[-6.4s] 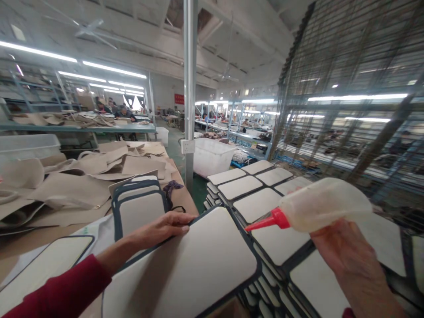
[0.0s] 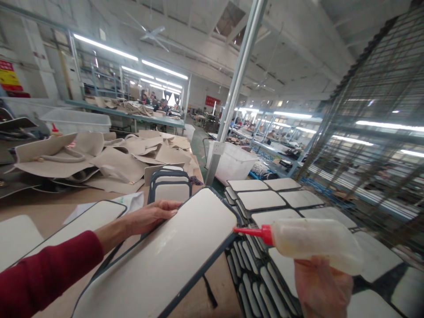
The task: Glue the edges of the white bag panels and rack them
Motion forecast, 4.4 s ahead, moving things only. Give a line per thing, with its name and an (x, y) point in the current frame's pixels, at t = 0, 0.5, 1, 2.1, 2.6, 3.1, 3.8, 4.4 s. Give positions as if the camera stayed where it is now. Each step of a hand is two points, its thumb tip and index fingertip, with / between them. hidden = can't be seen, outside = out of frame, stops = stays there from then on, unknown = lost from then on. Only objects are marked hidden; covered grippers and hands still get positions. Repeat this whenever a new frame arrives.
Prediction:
white bag panel with dark border: (169, 252) (169, 252) (176, 248) (194, 245) (200, 243) (204, 240) (208, 234) (210, 226)
glue squeeze bottle with red nozzle: (313, 241) (304, 240) (299, 240) (305, 243) (306, 246) (307, 249) (310, 254) (312, 257)
left hand: (180, 215)/(192, 206) (182, 214)/(193, 206) (189, 211)/(197, 204) (203, 204)/(209, 198) (206, 200)/(212, 196) (206, 197)/(212, 192) (207, 193)/(211, 189) (206, 190)/(212, 184)
right hand: (315, 246)/(328, 229) (306, 245)/(315, 227) (301, 244)/(304, 233) (301, 242)/(304, 235) unknown

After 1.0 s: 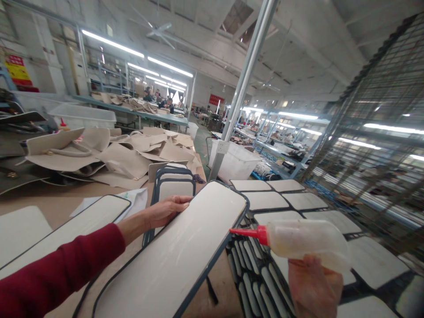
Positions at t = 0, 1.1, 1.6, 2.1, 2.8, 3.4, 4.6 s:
white bag panel with dark border: (181, 245) (198, 242) (204, 241) (208, 238) (212, 233) (214, 224) (218, 206)
glue squeeze bottle with red nozzle: (305, 242) (311, 245) (312, 249) (312, 252) (316, 256) (318, 260) (334, 270)
left hand: (194, 208)/(202, 202) (208, 202)/(214, 196) (210, 199)/(216, 195) (211, 196)/(216, 191) (211, 191)/(216, 187) (210, 188)/(216, 183) (209, 182)/(213, 174)

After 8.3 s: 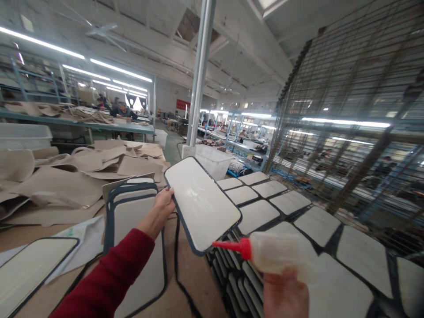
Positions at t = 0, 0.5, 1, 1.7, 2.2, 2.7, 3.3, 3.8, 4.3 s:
white bag panel with dark border: (201, 202) (214, 197) (217, 212) (209, 224) (178, 249) (173, 254) (173, 255) (180, 254) (184, 252)
glue squeeze bottle with red nozzle: (278, 254) (243, 246) (251, 240) (248, 259) (327, 244) (329, 238) (339, 255) (339, 263) hidden
left hand: (176, 188)/(175, 183) (189, 196)/(189, 191) (193, 225)/(195, 223) (198, 207)/(209, 194) (177, 218)/(192, 201) (171, 225)/(189, 209) (171, 230)/(188, 213) (174, 235)/(191, 216) (176, 235)/(191, 217)
right hand: (292, 261)/(289, 250) (258, 251)/(245, 239) (265, 240)/(252, 230) (261, 259)/(246, 247) (344, 248)/(332, 235) (338, 244)/(338, 225) (339, 260)/(356, 244) (336, 266)/(350, 268) unknown

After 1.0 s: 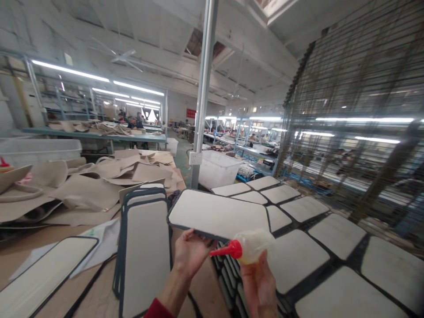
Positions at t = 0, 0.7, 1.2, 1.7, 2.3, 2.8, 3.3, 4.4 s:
white bag panel with dark border: (220, 216) (210, 228) (180, 250) (175, 254) (176, 256) (182, 255) (186, 254) (194, 256)
glue squeeze bottle with red nozzle: (253, 246) (250, 265) (332, 251) (332, 244) (343, 263) (340, 271) hidden (306, 268)
left hand: (196, 228)/(198, 226) (200, 210)/(210, 198) (180, 220)/(195, 205) (174, 227)/(191, 212) (174, 232)/(191, 216) (176, 236)/(193, 220) (178, 236)/(194, 220) (186, 230)/(196, 217)
right hand: (267, 246)/(254, 235) (263, 266)/(249, 253) (350, 255)/(339, 242) (341, 251)/(343, 231) (340, 267)/(363, 251) (334, 272)/(354, 277) unknown

